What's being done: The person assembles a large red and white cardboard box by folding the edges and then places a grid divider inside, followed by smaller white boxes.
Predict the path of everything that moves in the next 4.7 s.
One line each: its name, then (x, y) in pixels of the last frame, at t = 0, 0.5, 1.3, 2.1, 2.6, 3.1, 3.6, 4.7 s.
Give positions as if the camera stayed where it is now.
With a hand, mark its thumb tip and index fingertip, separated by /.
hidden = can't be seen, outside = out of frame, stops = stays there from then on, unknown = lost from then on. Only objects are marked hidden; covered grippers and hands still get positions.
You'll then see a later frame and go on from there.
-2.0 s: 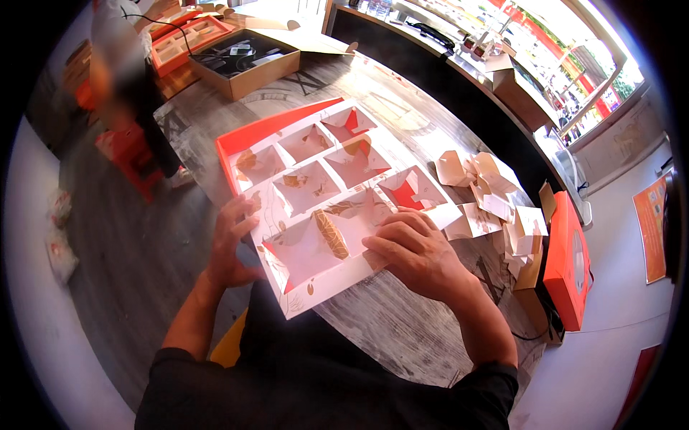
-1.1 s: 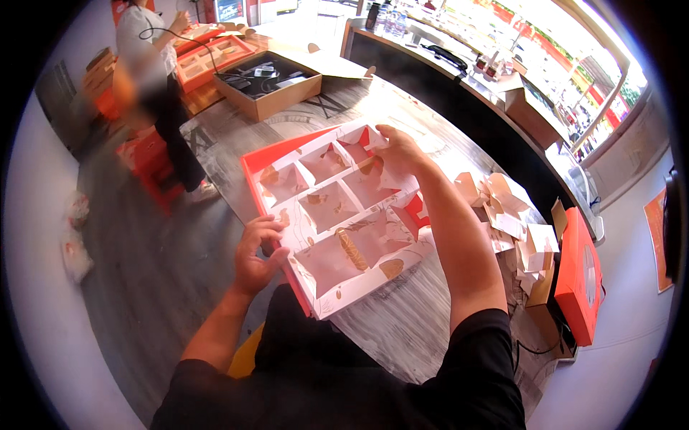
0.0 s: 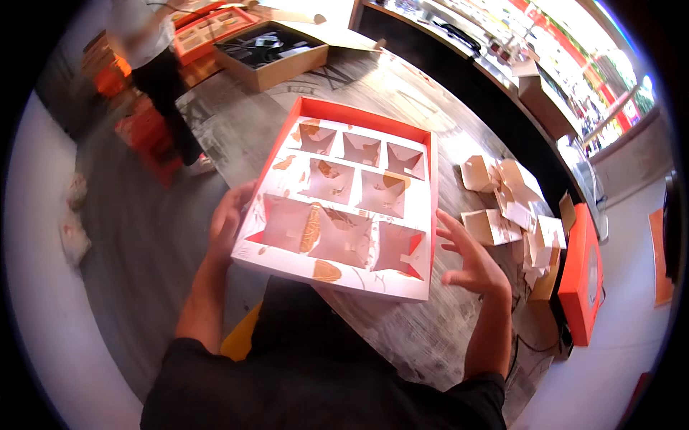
large red box tray: (347, 196) (348, 200) (349, 194) (347, 192) (347, 190) (340, 189) (345, 190) (363, 163)
white grid divider insert: (344, 202) (347, 199) (348, 195) (346, 197) (346, 194) (340, 194) (345, 193) (361, 165)
left hand: (235, 212)/(253, 186) (244, 248)/(246, 210) (280, 248)/(312, 185) (279, 248)/(323, 193) (318, 249)/(335, 195) (325, 260)/(340, 205) (325, 258)/(342, 204) (331, 227)/(334, 193)
right hand: (441, 287)/(440, 212) (402, 301)/(422, 255) (405, 275)/(406, 206) (395, 263)/(397, 192) (371, 166)/(393, 139) (363, 166)/(385, 137) (365, 166)/(388, 141) (430, 251)/(435, 246)

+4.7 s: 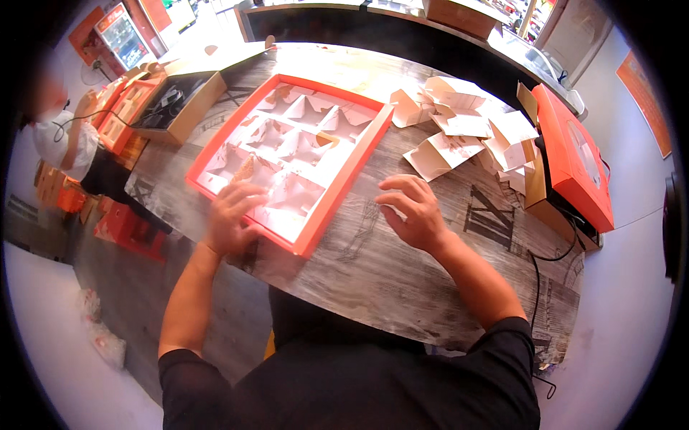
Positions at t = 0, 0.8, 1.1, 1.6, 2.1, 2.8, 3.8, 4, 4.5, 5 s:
large red box tray: (291, 156) (291, 137) (289, 140) (284, 136) stops
white grid divider insert: (289, 159) (288, 137) (289, 140) (283, 137) stops
small white carton: (466, 125) (466, 125) (466, 125) (466, 125) (466, 125) (395, 139) (344, 149) (337, 150) (350, 135) (348, 161)
left hand: (275, 230)/(267, 198) (250, 217)/(259, 194) (208, 198)/(220, 182) (370, 191)/(378, 177) (399, 218)/(407, 215) (393, 200)/(340, 130) (328, 156)/(315, 120) (308, 149)/(319, 124) (344, 174)/(309, 120) (320, 171)/(306, 122)
right hand: (385, 206)/(384, 199) (441, 176)/(458, 154) (444, 177)/(454, 162) (442, 181)/(438, 169) (438, 159)/(449, 147) (375, 222)/(407, 155) (370, 167)/(376, 122) (364, 181)/(360, 131) (351, 187)/(387, 117) (367, 176)/(377, 122)

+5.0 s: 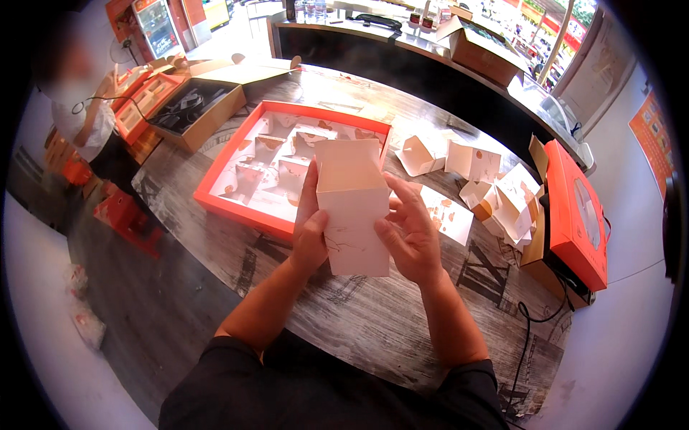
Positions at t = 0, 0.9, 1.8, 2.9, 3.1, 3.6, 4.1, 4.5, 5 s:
small white carton: (353, 210) (360, 238) (357, 235) (385, 267) (382, 266) (380, 268) (377, 271) (375, 273) (395, 258)
left hand: (324, 213)/(317, 159) (338, 205)/(347, 209) (348, 202)/(350, 190) (298, 291)/(314, 274) (191, 285)/(209, 288) (290, 300)/(288, 292) (304, 296)/(303, 287) (304, 341)/(309, 333) (374, 224)/(372, 199)
right hand: (370, 226)/(387, 174) (377, 223)/(388, 205) (377, 222)/(392, 198) (409, 245)/(414, 232) (405, 245)/(408, 230) (403, 246)/(409, 233) (396, 248)/(404, 236) (393, 249)/(402, 236) (422, 241)/(430, 220)

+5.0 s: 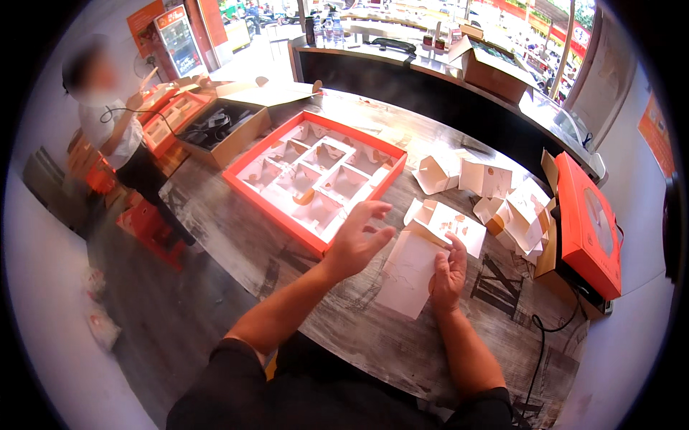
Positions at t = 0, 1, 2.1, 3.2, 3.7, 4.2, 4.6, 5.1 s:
small white carton: (411, 271) (398, 281) (406, 285) (407, 287) (402, 286) stops
left hand: (391, 237)/(389, 214) (399, 248)/(402, 238) (412, 258)/(416, 236) (413, 260)/(425, 243) (408, 252)/(416, 245) (407, 253)/(419, 248) (405, 250)/(415, 249) (404, 249)/(414, 251)
right hand: (437, 255)/(445, 235) (422, 267)/(421, 257) (439, 264)/(440, 263) (442, 261)/(442, 261) (439, 261)/(434, 259) (434, 265)/(432, 261) (435, 263)/(431, 260) (434, 262)/(436, 263)

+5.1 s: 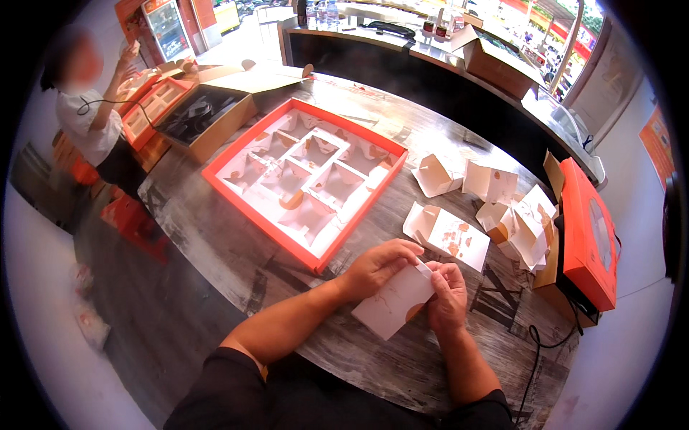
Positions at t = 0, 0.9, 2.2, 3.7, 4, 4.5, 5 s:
small white carton: (395, 301) (393, 298) (407, 272) (426, 257) (418, 254) (406, 275) (405, 279)
left hand: (404, 261)/(414, 263) (402, 253)/(410, 261) (411, 295)/(416, 246) (399, 271)/(400, 233) (395, 255)/(395, 222) (398, 259)/(397, 253) (399, 256)/(400, 234)
right hand: (434, 274)/(437, 275) (439, 278)/(435, 276) (424, 282)/(428, 272) (455, 273)/(430, 259) (438, 277)/(443, 244) (421, 282)/(427, 262) (418, 283)/(434, 271)

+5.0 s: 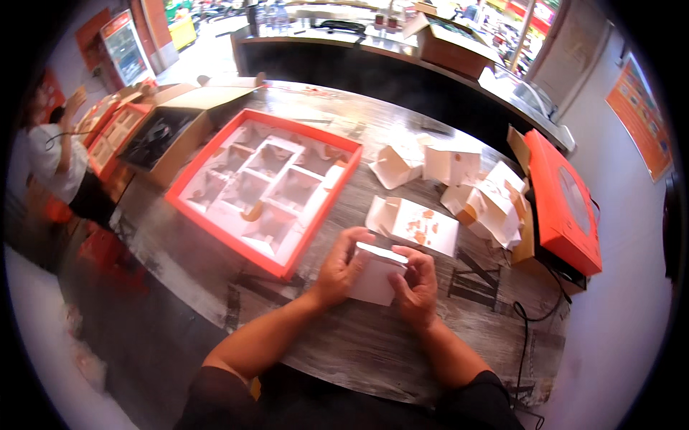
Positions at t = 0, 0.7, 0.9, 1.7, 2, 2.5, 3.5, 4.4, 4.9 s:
large red box tray: (266, 185) (266, 185) (266, 185) (266, 185) (266, 185) (266, 185) (266, 185) (266, 185) (284, 216)
white grid divider insert: (266, 187) (266, 187) (266, 187) (266, 187) (266, 187) (266, 187) (266, 187) (266, 187) (284, 217)
small white carton: (376, 274) (378, 281) (379, 282) (380, 280) (377, 279) (379, 253) (391, 263) (369, 263) (247, 158)
left hand: (366, 252)/(364, 230) (371, 264)/(376, 249) (372, 266)/(376, 252) (376, 265)/(372, 256) (375, 268)/(370, 262) (372, 261)/(359, 242) (373, 289)/(379, 228) (362, 299)/(336, 233) (246, 175)/(227, 128)
right hand: (389, 276)/(404, 262) (405, 274)/(402, 264) (404, 275)/(400, 266) (396, 276)/(401, 269) (395, 277)/(399, 271) (387, 278)/(409, 237) (405, 270)/(430, 234) (395, 267)/(405, 239) (357, 300)/(350, 278)

